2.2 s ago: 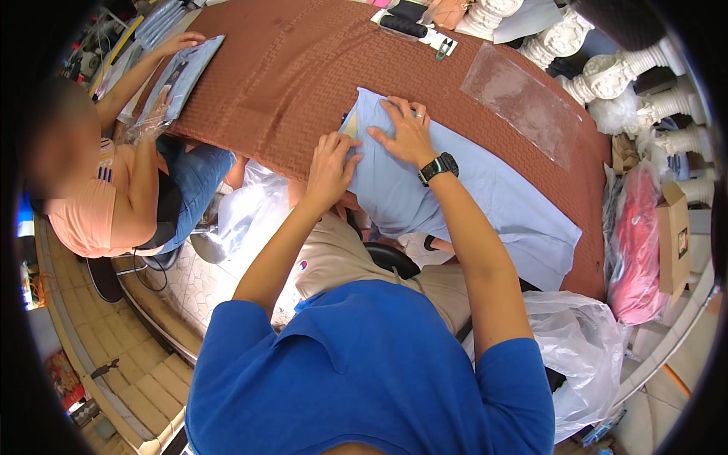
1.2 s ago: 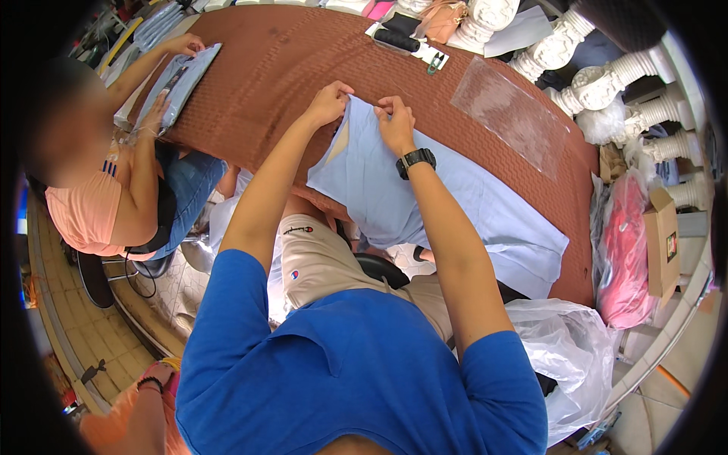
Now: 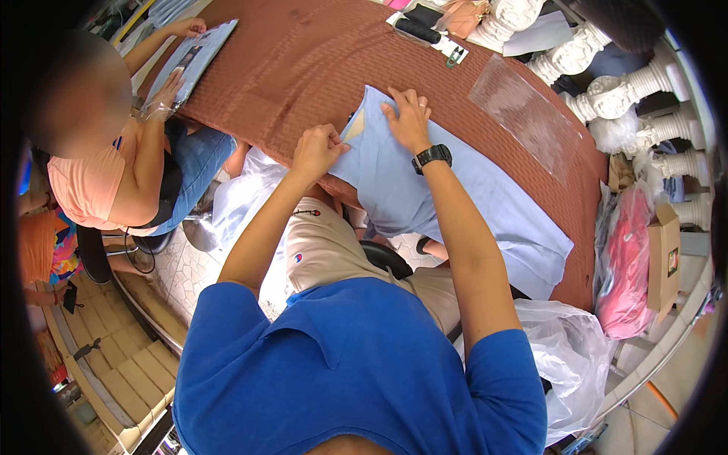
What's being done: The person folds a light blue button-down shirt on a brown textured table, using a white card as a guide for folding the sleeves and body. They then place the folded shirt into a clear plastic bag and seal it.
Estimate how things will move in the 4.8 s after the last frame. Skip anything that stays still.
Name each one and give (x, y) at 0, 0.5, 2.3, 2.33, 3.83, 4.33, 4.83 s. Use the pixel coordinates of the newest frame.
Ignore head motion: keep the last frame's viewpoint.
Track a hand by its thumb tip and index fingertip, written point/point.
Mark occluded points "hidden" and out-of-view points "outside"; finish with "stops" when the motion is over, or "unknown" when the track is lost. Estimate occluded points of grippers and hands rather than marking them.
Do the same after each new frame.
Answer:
left hand: (346, 149)/(336, 144) (356, 149)/(383, 132) (348, 135)/(367, 139) (350, 134)/(368, 138) (439, 180)/(449, 154) (504, 249)/(524, 227) (511, 238)/(525, 216)
right hand: (384, 106)/(389, 94) (387, 117)/(393, 97) (454, 209)/(432, 202) (478, 214)/(459, 206) (551, 234)/(567, 236) (543, 261)/(551, 265) (541, 239)/(558, 228)

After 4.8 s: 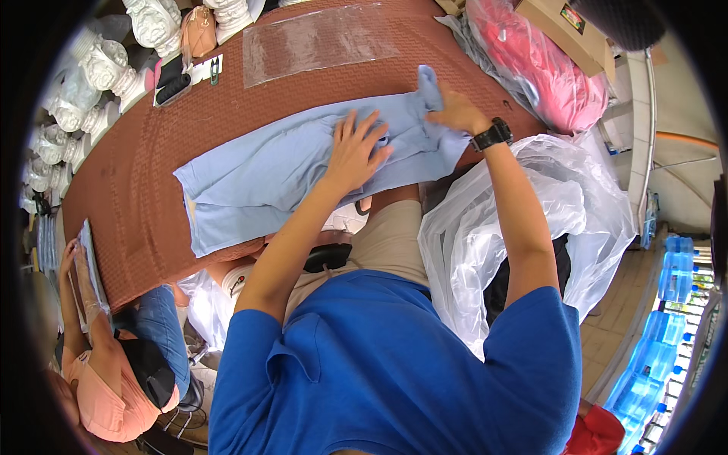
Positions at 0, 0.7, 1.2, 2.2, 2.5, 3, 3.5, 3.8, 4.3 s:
light blue button-down shirt: (318, 162) (315, 157) (303, 164) (251, 183) (247, 191) (244, 192) (232, 185) (233, 190) (238, 190)
left hand: (391, 148)/(385, 117) (428, 187)/(448, 171) (439, 160)/(426, 159) (232, 213)/(247, 214) (215, 231)/(218, 238) (202, 234)/(197, 234) (215, 248)/(207, 237) (196, 241)/(187, 230) (193, 221)/(198, 215)
right hand: (425, 119)/(437, 93) (416, 116)/(430, 119) (408, 93)/(413, 76) (219, 143)/(223, 134) (203, 166)/(204, 155) (190, 161)/(191, 148) (262, 225)/(249, 216) (277, 189)/(265, 178) (271, 181)/(272, 178)

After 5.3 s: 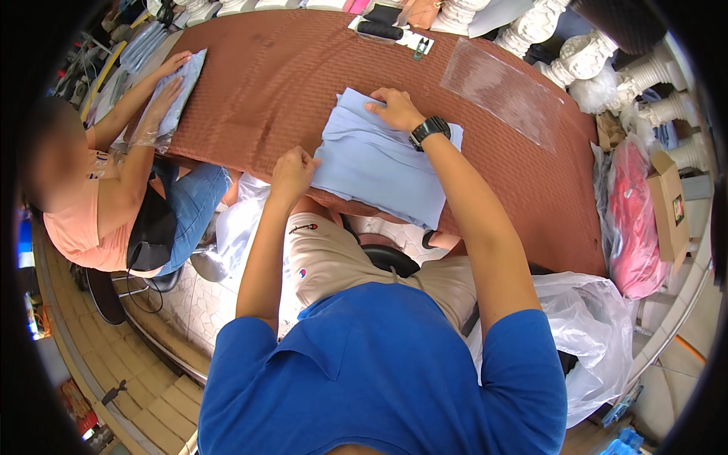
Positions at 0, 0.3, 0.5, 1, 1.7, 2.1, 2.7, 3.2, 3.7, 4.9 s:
left hand: (319, 160)/(306, 167) (318, 166)/(310, 170) (321, 174)/(314, 174) (316, 167)/(312, 151) (341, 151)/(341, 143) (365, 151)/(358, 141) (340, 117)/(334, 108) (352, 148)/(358, 137) (352, 147)/(358, 138) (381, 182)/(369, 152)
right hand: (367, 106)/(373, 97) (356, 106)/(360, 99) (356, 106)/(360, 100) (383, 112)/(384, 109) (372, 125)/(382, 125) (373, 127)/(381, 125) (372, 125)/(380, 125) (375, 127)/(380, 120) (378, 129)/(370, 129) (375, 127)/(374, 119)

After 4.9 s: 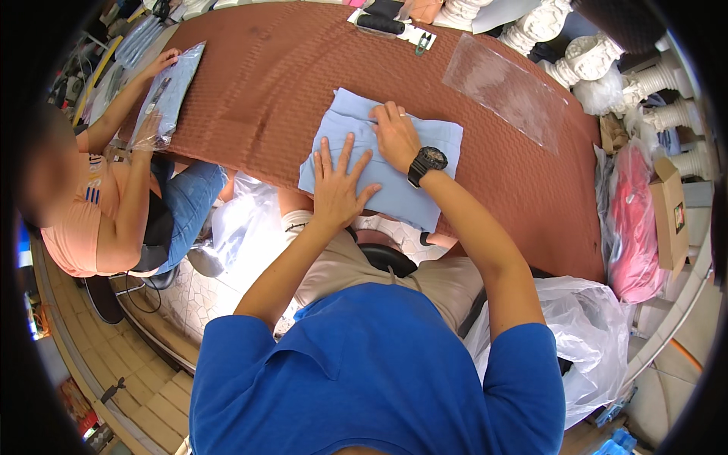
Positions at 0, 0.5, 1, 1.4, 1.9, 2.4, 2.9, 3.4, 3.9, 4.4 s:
light blue button-down shirt: (380, 159) (379, 159) (381, 154) (374, 153) (458, 88) (452, 152) (453, 153) (431, 146) (437, 149) (438, 149)
left hand: (379, 182)/(368, 151) (321, 175)/(296, 165) (320, 159)/(306, 150) (309, 158)/(306, 156) (403, 29)/(404, 20) (386, 186)/(401, 182) (433, 144)/(441, 134) (414, 94)/(406, 81) (449, 111)/(443, 101) (437, 115)/(434, 103)
right hand: (374, 124)/(373, 117) (343, 120)/(351, 94) (352, 109)/(356, 78) (344, 113)/(352, 93) (489, 51)/(496, 45) (472, 217)/(470, 206) (482, 175)/(493, 151) (477, 150)/(488, 148) (459, 124)/(470, 105) (455, 127)/(467, 104)

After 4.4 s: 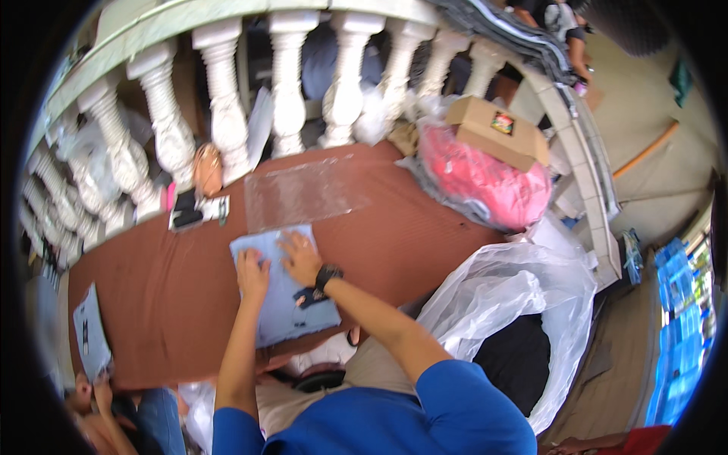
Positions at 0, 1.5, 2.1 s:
left hand: (264, 262)/(255, 255) (256, 250)/(247, 238) (306, 341)/(278, 307)
right hand: (281, 259)/(276, 237) (306, 236)/(308, 220) (317, 282)/(330, 277)

